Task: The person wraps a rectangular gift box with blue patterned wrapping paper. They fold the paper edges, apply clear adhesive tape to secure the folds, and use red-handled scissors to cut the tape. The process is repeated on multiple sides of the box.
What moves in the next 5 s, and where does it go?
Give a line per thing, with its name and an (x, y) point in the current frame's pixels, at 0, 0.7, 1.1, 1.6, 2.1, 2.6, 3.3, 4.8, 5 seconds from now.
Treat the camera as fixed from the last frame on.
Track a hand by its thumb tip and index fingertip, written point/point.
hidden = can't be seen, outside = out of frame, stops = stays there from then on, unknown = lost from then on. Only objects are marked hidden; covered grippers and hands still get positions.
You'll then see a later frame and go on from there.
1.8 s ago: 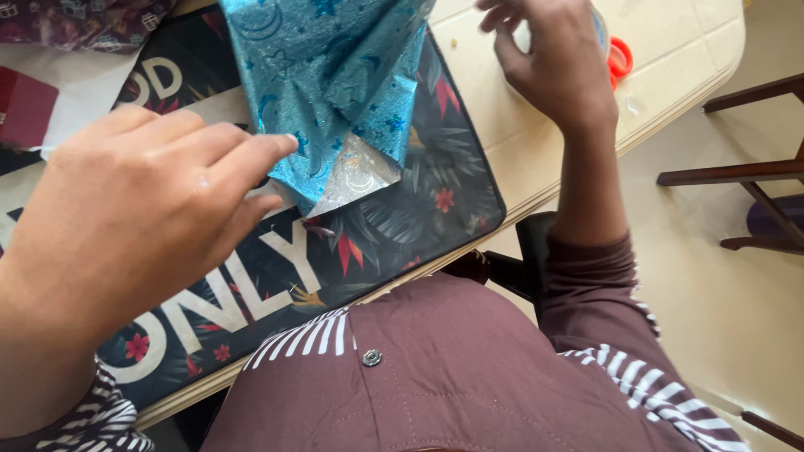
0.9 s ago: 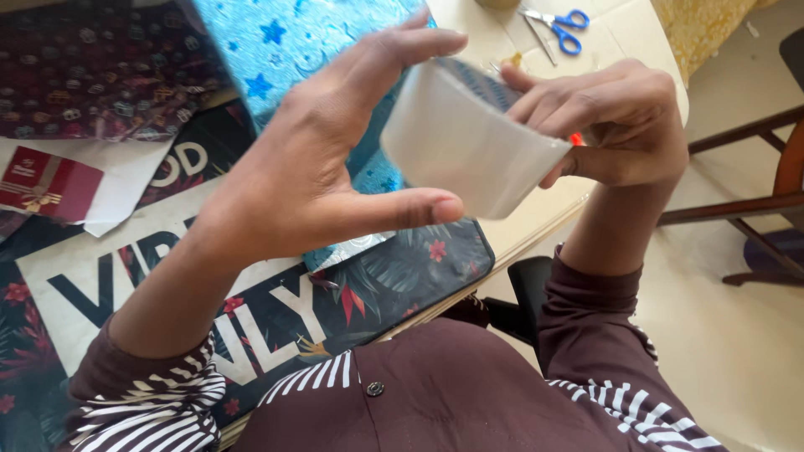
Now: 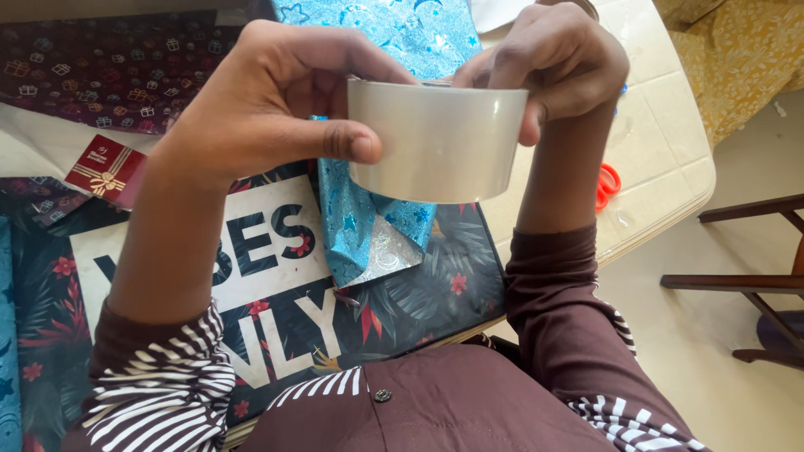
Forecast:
roll of clear tape: (435, 138) (370, 111) (362, 126) (375, 72) (349, 62) (325, 94) (295, 92) (291, 75) (291, 80)
left hand: (384, 151)/(408, 91) (406, 149)/(343, 19) (372, 148)/outside (250, 58)/(308, 30) (308, 14)/(306, 38) (333, 81)/(299, 52) (298, 75)/(262, 46) (296, 66)/(262, 31) (300, 67)/(269, 35)
right hand: (542, 130)/(514, 121) (413, 130)/(397, 98) (453, 130)/(414, 102) (493, 59)/(458, 58) (451, 3)/(411, 36) (414, 69)/(387, 75) (391, 82)/(349, 71) (370, 70)/(334, 41) (353, 56)/(330, 29)

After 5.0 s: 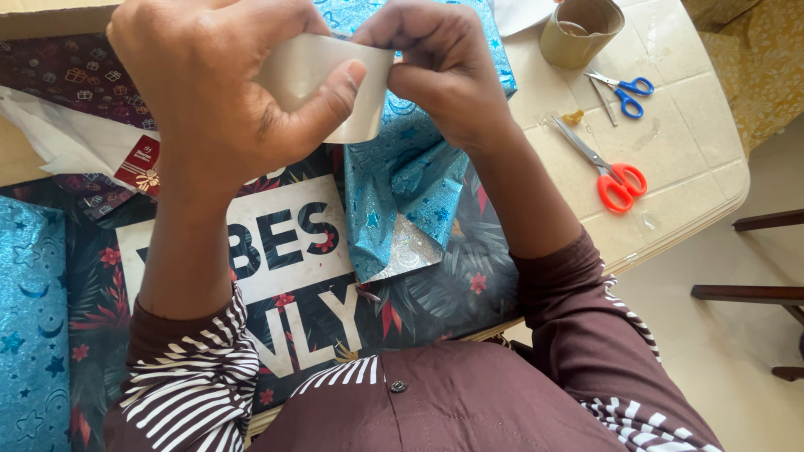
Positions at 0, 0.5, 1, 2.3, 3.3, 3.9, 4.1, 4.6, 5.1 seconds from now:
roll of clear tape: (322, 88) (306, 78) (309, 79) (306, 79) (339, 108) (345, 122) (345, 129) (344, 158) (344, 126)
left hand: (330, 76)/(303, 47) (305, 70)/(281, 37) (316, 72)/(288, 47) (319, 65)/(285, 38) (307, 30)/(319, 54) (312, 38)/(329, 71) (321, 45)/(339, 79) (329, 65)/(367, 82) (306, 26)/(341, 32)
right hand: (381, 66)/(360, 41) (386, 81)/(349, 30) (389, 87)/(355, 50) (385, 86)/(351, 39) (395, 127)/(418, 86) (414, 92)/(412, 71) (398, 94)/(411, 83) (388, 121)/(398, 104) (407, 97)/(399, 60)

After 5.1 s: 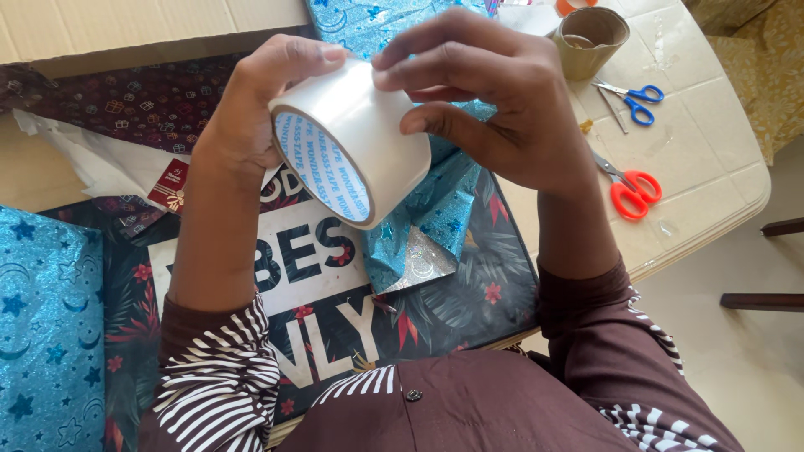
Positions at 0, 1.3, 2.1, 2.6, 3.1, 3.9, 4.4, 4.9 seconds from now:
roll of clear tape: (350, 143) (362, 130) (345, 135) (362, 143) (361, 131) (368, 132) (380, 115) (404, 124)
left hand: (312, 52)/(346, 54) (323, 47)/(360, 62) (323, 50)/(354, 60) (335, 53)/(367, 70) (324, 47)/(355, 51) (341, 41)/(380, 53) (348, 32)/(377, 61) (414, 185)/(358, 12)
right hand: (407, 113)/(397, 80) (412, 123)/(411, 82) (409, 99)/(403, 96) (396, 116)/(410, 95) (392, 122)/(379, 86) (407, 63)/(413, 60) (434, 41)/(436, 41) (454, 55)/(448, 56)

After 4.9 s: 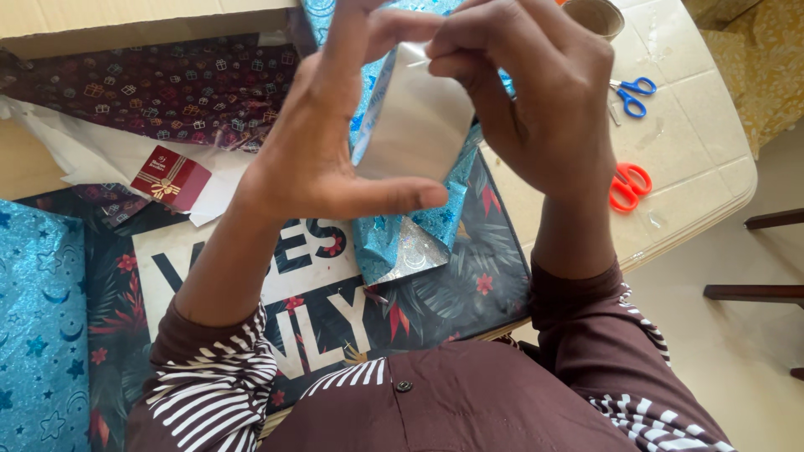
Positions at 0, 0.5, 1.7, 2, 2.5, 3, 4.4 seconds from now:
roll of clear tape: (412, 119) (425, 149) (444, 181) (450, 178) (448, 180) (459, 184) (462, 204)
red-handled scissors: (624, 182) (624, 182) (624, 182) (624, 182) (622, 179) (620, 178) (587, 182)
left hand: (420, 181)/(370, 5) (440, 172)/(391, 30) (440, 210)/(481, 133) (438, 212)/(477, 112) (438, 214)/(486, 98) (447, 215)/(487, 99) (456, 255)/(512, 139)
right hand: (463, 51)/(459, 52) (483, 41)/(486, 49) (655, 37)/(689, 20) (687, 90)/(702, 81) (627, 210)/(645, 197) (624, 206)/(635, 201) (605, 243)/(603, 161)

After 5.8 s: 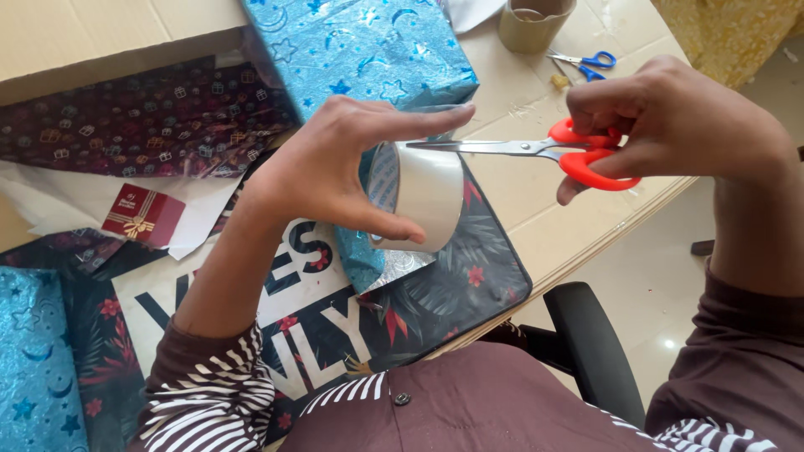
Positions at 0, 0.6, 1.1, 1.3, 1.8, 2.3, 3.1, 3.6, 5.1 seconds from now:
roll of clear tape: (416, 195) (423, 200) (413, 203) (414, 193) (415, 203) (461, 187) (531, 158) (517, 143) (517, 143)
red-handled scissors: (553, 149) (538, 160) (547, 157) (592, 161) (544, 157) (540, 132) stops
cut strip of clear tape: hidden hidden (433, 109) (431, 90) (429, 95) (435, 95) (438, 113) (459, 133) (454, 152)
left hand: (419, 237)/(464, 111) (421, 240)/(472, 114) (417, 244)/(462, 99) (416, 233)/(435, 55) (437, 235)/(416, 32) (472, 202)/(432, 41) (438, 158)/(441, 50) (447, 179)/(459, 61) (364, 109)/(341, 70)
right hand: (588, 161)/(623, 134) (565, 195)/(599, 146) (573, 169)/(611, 154) (607, 177)/(630, 167) (544, 166)/(558, 150) (478, 239)/(481, 197) (501, 176)/(509, 144) (473, 146)/(485, 140) (484, 142)/(458, 153)

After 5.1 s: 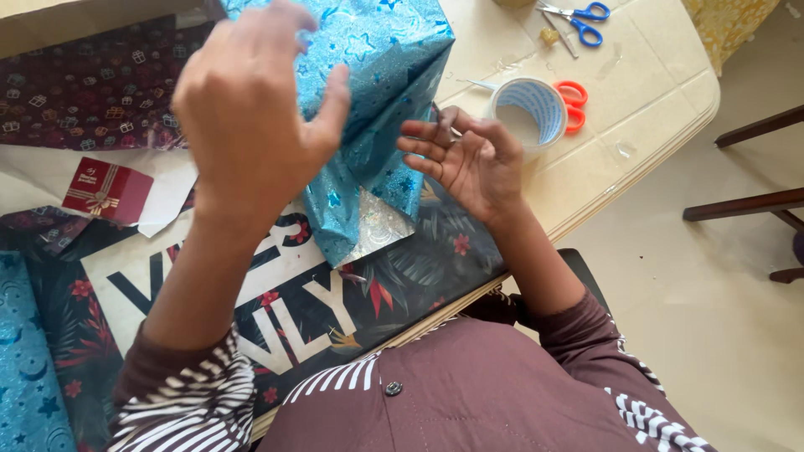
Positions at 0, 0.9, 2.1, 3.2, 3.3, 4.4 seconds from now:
box in blue patterned wrapping paper: (354, 56) (320, 74) (312, 89) (355, 76) (353, 82) (362, 85)
cut strip of clear tape: (440, 128) (386, 111) (367, 127) (395, 125) (395, 131) (423, 117)
left hand: (335, 79)/(303, 31) (304, 173)/(265, 188) (354, 201)/(334, 214) (351, 89)/(338, 39) (344, 92)/(335, 39) (348, 129)/(343, 49)
right hand: (473, 117)/(444, 129) (397, 121)/(389, 99) (363, 154)/(365, 117) (363, 146)/(392, 121) (365, 145)/(397, 121) (380, 119)/(420, 94)

